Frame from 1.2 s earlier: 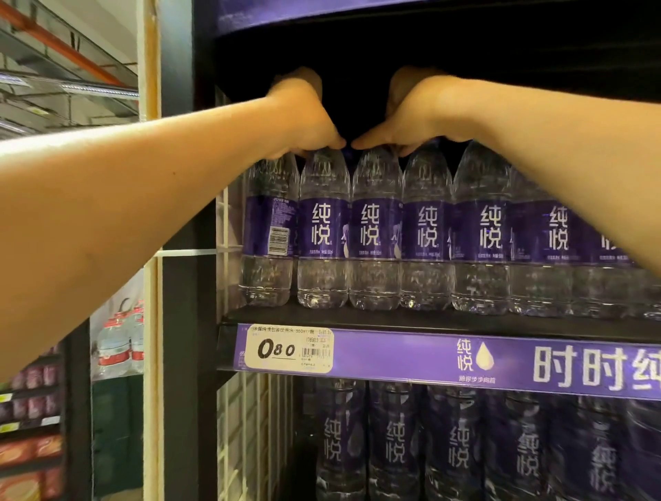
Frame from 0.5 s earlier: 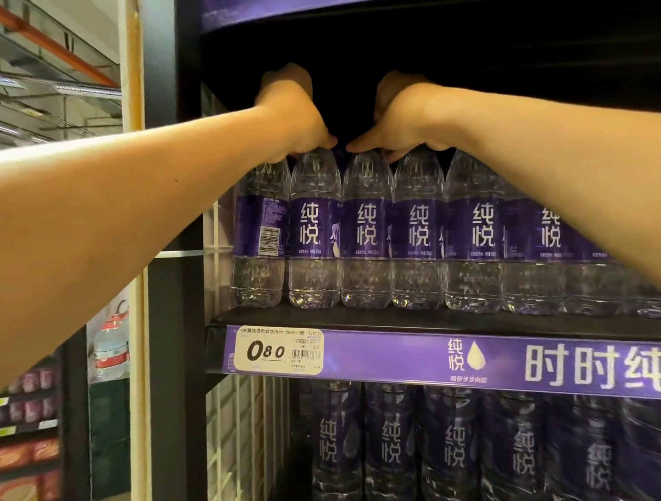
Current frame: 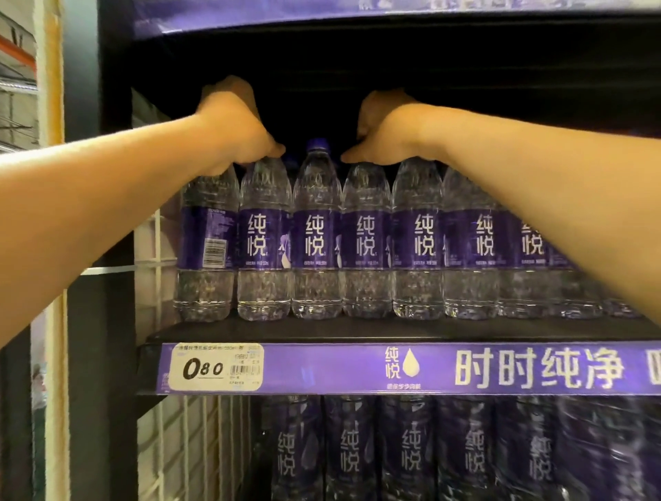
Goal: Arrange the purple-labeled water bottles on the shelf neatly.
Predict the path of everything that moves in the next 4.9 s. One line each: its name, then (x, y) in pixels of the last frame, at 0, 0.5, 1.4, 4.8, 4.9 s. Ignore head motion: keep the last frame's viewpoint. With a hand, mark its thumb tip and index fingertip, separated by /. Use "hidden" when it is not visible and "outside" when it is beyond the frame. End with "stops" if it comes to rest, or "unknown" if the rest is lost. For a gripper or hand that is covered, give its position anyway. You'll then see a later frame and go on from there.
left hand: (291, 152)/(266, 128) (290, 151)/(261, 129) (252, 119)/(246, 107) unknown
right hand: (337, 157)/(354, 131) (344, 157)/(359, 135) (321, 129)/(336, 118) (194, 156)/(220, 146) (188, 160)/(213, 152)

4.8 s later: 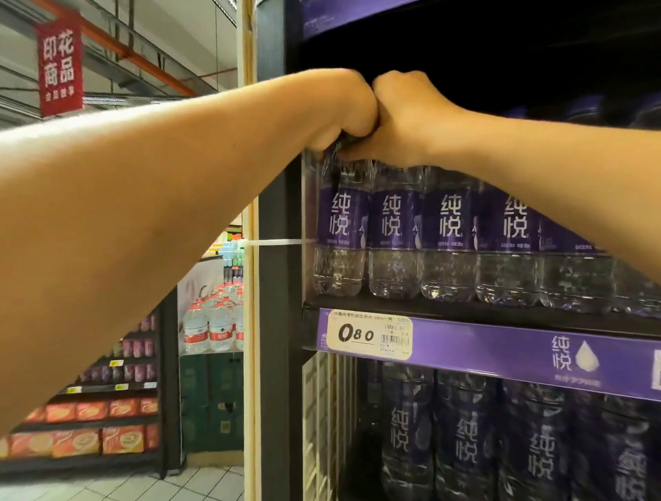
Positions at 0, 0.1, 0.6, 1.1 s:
right hand: (341, 143)/(363, 131) (336, 146)/(357, 137) (335, 151)/(362, 138) (355, 152)/(366, 105)

